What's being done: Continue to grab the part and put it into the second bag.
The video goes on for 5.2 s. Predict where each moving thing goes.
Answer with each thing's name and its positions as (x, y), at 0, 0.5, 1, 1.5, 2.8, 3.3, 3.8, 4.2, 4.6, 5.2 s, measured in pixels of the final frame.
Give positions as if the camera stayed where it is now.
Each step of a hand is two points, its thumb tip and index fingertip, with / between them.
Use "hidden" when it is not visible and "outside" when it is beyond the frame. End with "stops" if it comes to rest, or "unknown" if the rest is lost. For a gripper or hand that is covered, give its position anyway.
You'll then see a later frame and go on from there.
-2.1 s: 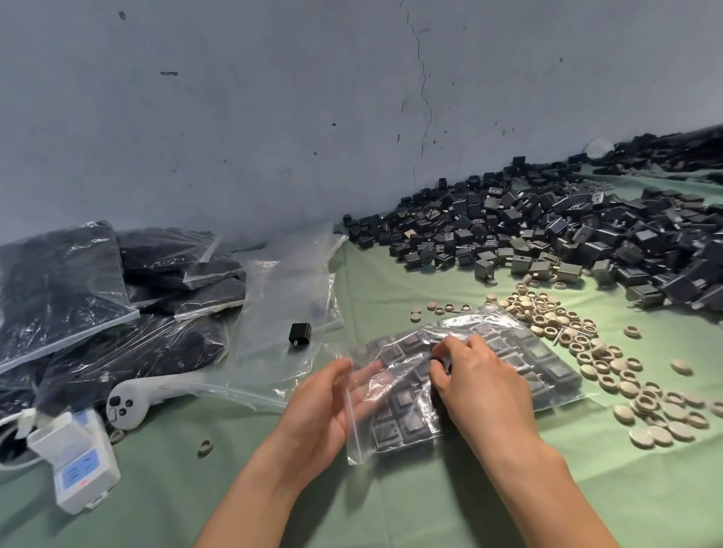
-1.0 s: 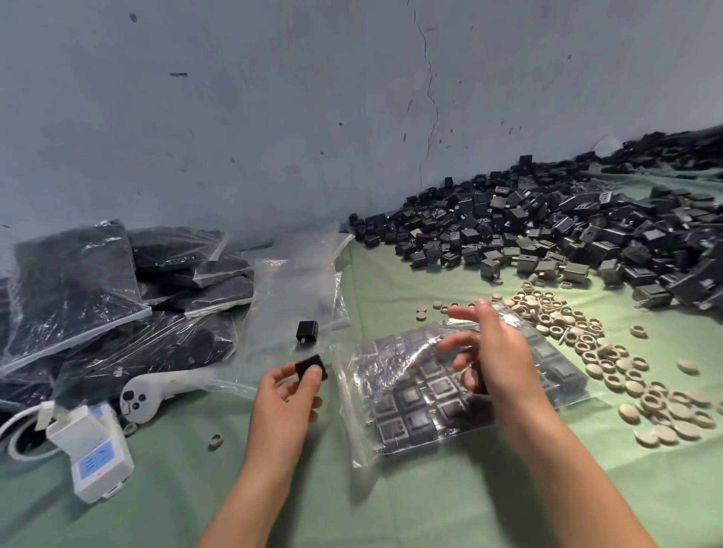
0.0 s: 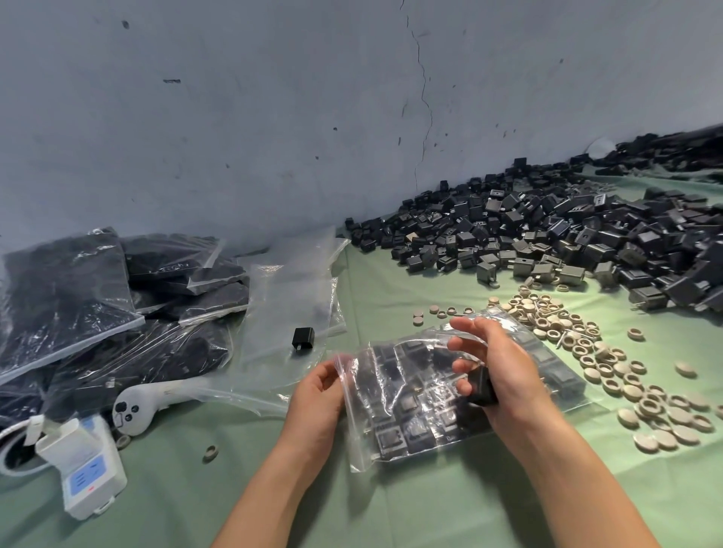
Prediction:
clear zip bag of black parts: (461, 392) (465, 388) (465, 388) (456, 390) (471, 396) (469, 399) (460, 404) (438, 412) stops
black cube part: (481, 384) (460, 367) (402, 362) (327, 385) hidden hidden hidden hidden hidden hidden
left hand: (368, 372)/(363, 361) (367, 356)/(349, 337) (411, 357)/(412, 344) (323, 381)/(323, 372) (356, 378)/(364, 367) (336, 369)/(334, 352) (293, 359)/(301, 348) (439, 273)/(417, 246) (454, 268)/(425, 245) (458, 262)/(434, 257)
right hand: (469, 320)/(444, 324) (459, 313)/(437, 314) (414, 317)/(390, 318) (437, 327)/(422, 317) (404, 368)/(394, 334) (422, 350)/(418, 324) (438, 336)/(433, 312) (520, 304)/(516, 285) (579, 290)/(569, 276) (567, 278)/(555, 268)

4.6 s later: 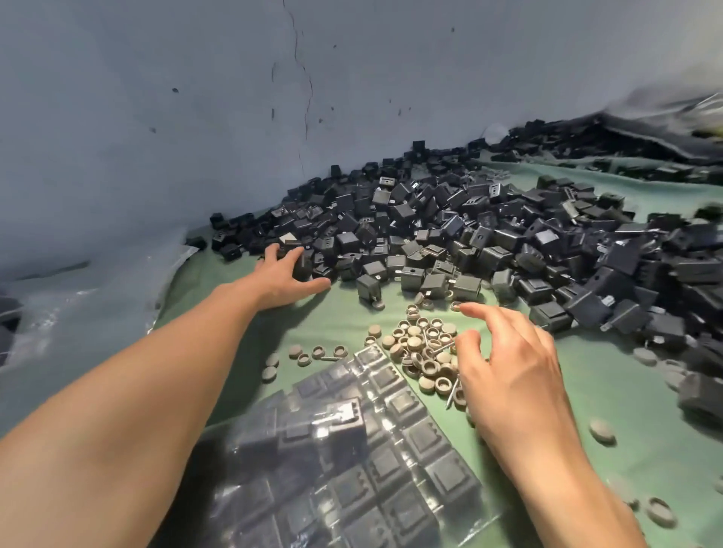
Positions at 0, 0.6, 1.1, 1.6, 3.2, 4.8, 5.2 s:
handful of black cube parts: hidden hidden hidden hidden (331, 285) outside outside
left hand: (332, 282)/(300, 250) (340, 272)/(313, 265) (340, 269)/(314, 276) (322, 240)/(305, 271) (350, 285)/(343, 274) outside outside
right hand: (472, 325)/(461, 299) (456, 307)/(443, 289) (456, 312)/(440, 296) (467, 313)/(451, 297) (442, 310)/(436, 285) (347, 454)/(316, 455) (405, 440)/(375, 465)

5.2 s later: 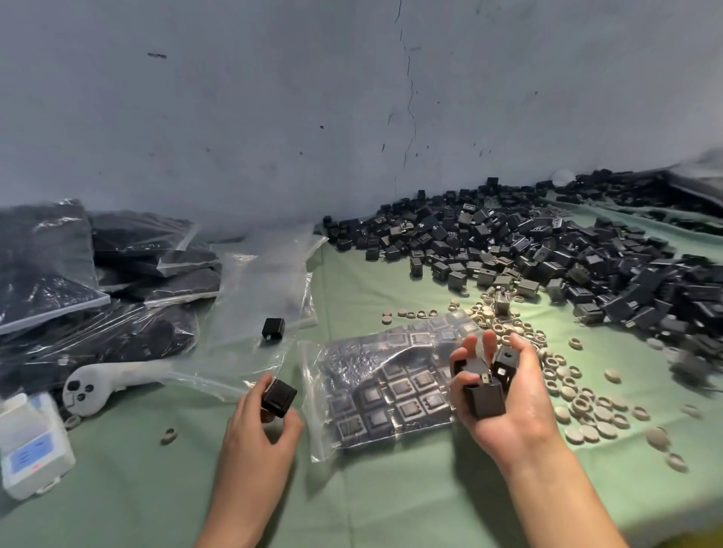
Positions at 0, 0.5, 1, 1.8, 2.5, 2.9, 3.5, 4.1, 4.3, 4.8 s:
clear zip bag of black parts: (395, 384) (395, 384) (395, 384) (410, 382) (411, 381) (403, 383) (403, 383) (409, 382) stops
black cube part: (278, 397) (296, 398) (296, 398) hidden hidden hidden hidden hidden hidden hidden
handful of black cube parts: (488, 384) (585, 350) (587, 369) (531, 354) (536, 338) (469, 384) (414, 384) (446, 401) (444, 400) (437, 401)
black cube part: hidden hidden hidden hidden hidden (427, 331) (288, 377) (311, 384) hidden hidden
left hand: (295, 413)/(275, 375) (306, 413)/(295, 393) (305, 410)/(296, 395) (340, 417)/(336, 381) (330, 389)/(337, 366) (257, 357)/(274, 353) (291, 374)/(282, 364) (314, 399)/(316, 374) (332, 397)/(326, 392) (315, 388)/(330, 371)
right hand: (500, 328)/(485, 334) (563, 318)/(563, 350) (603, 329)/(573, 317) (514, 345)/(530, 348) (514, 332)/(524, 324) (436, 325)/(433, 312) (378, 362)/(375, 376) (422, 372)/(413, 389) (418, 374)/(411, 395) (411, 376)/(405, 399)

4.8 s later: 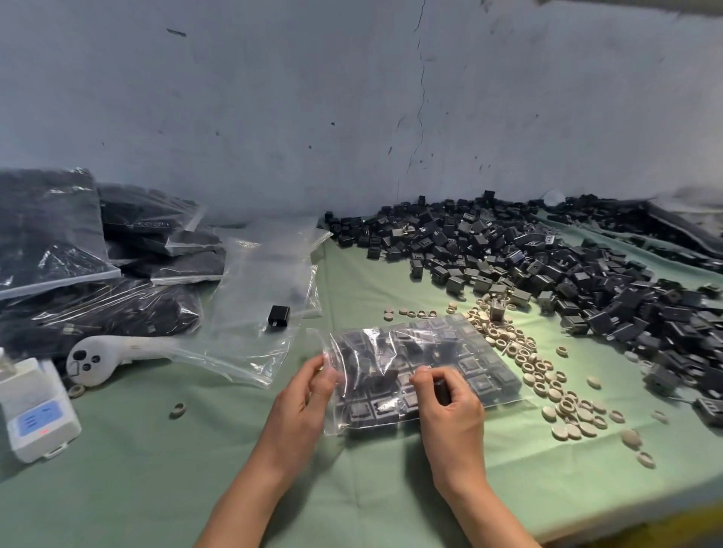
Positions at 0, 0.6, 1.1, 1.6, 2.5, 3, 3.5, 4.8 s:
handful of black cube parts: (442, 391) (441, 392) (461, 378) (453, 352) (377, 380) hidden hidden hidden
black cube part: hidden hidden hidden hidden (356, 332) (310, 362) (349, 361) hidden
left hand: (331, 371)/(341, 358) (351, 380)/(359, 365) (337, 373)/(345, 380) (351, 367)/(365, 358) (340, 340)/(342, 325) (314, 369)/(319, 350) (341, 375)/(357, 353) (363, 360)/(372, 347)
right hand: (418, 367)/(411, 387) (417, 368)/(411, 390) (447, 347)/(428, 364) (458, 320)/(439, 342) (364, 328)/(363, 326) (431, 336)/(424, 328) (412, 346)/(410, 335) (378, 351)/(374, 342)

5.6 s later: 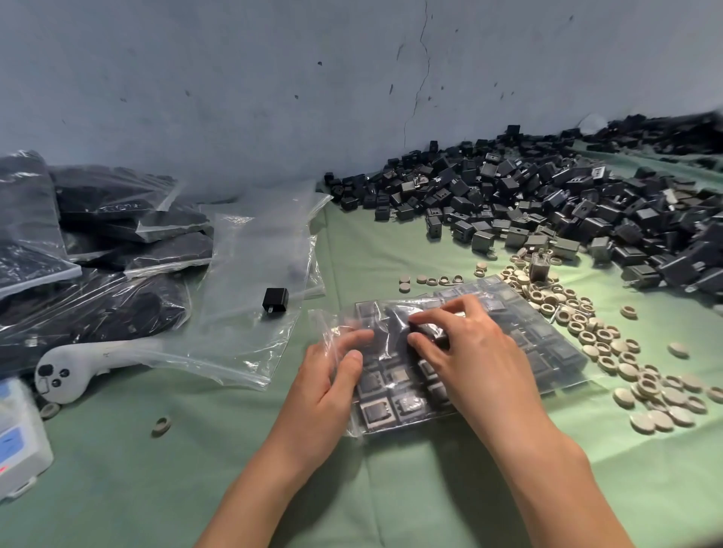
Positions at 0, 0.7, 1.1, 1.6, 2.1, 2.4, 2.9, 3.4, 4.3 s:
clear zip bag of black parts: (452, 356) (453, 356) (454, 357) (447, 360) (472, 351) (472, 351) (437, 361) (424, 354) (449, 355)
handful of black cube parts: hidden hidden hidden (499, 349) (390, 360) hidden hidden hidden hidden
black cube part: hidden hidden hidden hidden hidden (371, 349) (275, 324) (306, 353) hidden
left hand: (357, 352)/(376, 335) (374, 361)/(385, 322) (381, 369)/(390, 332) (374, 362)/(383, 332) (372, 358)/(374, 327) (374, 362)/(372, 329) (269, 327)/(290, 337) (320, 361)/(313, 345) (383, 364)/(367, 349)
right hand: (407, 330)/(411, 314) (411, 331)/(411, 317) (414, 331)/(410, 316) (485, 309)/(476, 271) (386, 292)/(359, 291) (377, 295)/(335, 313) (506, 302)/(502, 326) (490, 332)/(480, 294) (452, 323)/(445, 304)

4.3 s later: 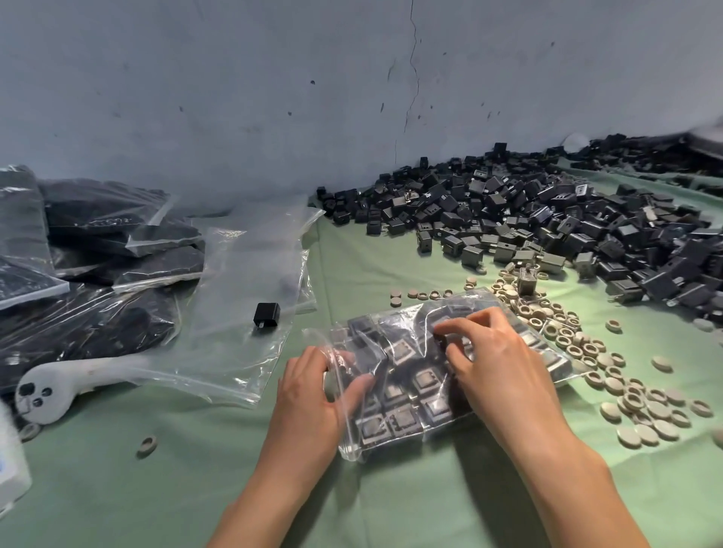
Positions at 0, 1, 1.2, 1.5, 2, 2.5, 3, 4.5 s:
clear zip bag of black parts: (438, 371) (446, 371) (436, 375) (442, 369) (438, 373) (410, 394) stops
black cube part: hidden (289, 338) (302, 364) hidden hidden hidden hidden hidden
black cube part: (267, 315) (267, 315) (267, 315) (267, 315) (267, 315) (277, 302) hidden hidden
handful of black cube parts: hidden hidden hidden hidden hidden hidden (469, 254) (561, 275)
left hand: (373, 381)/(358, 365) (306, 340)/(286, 322) (323, 376)/(313, 346) (329, 366)/(327, 333) (286, 341)/(299, 329) (281, 302)/(271, 281) (491, 271)/(472, 234) (612, 271)/(571, 251)
right hand: (442, 338)/(434, 320) (380, 301)/(367, 282) (440, 302)/(431, 282) (434, 314)/(421, 295) (399, 343)/(382, 334) (490, 270)/(477, 258) (560, 259)/(549, 252) unknown

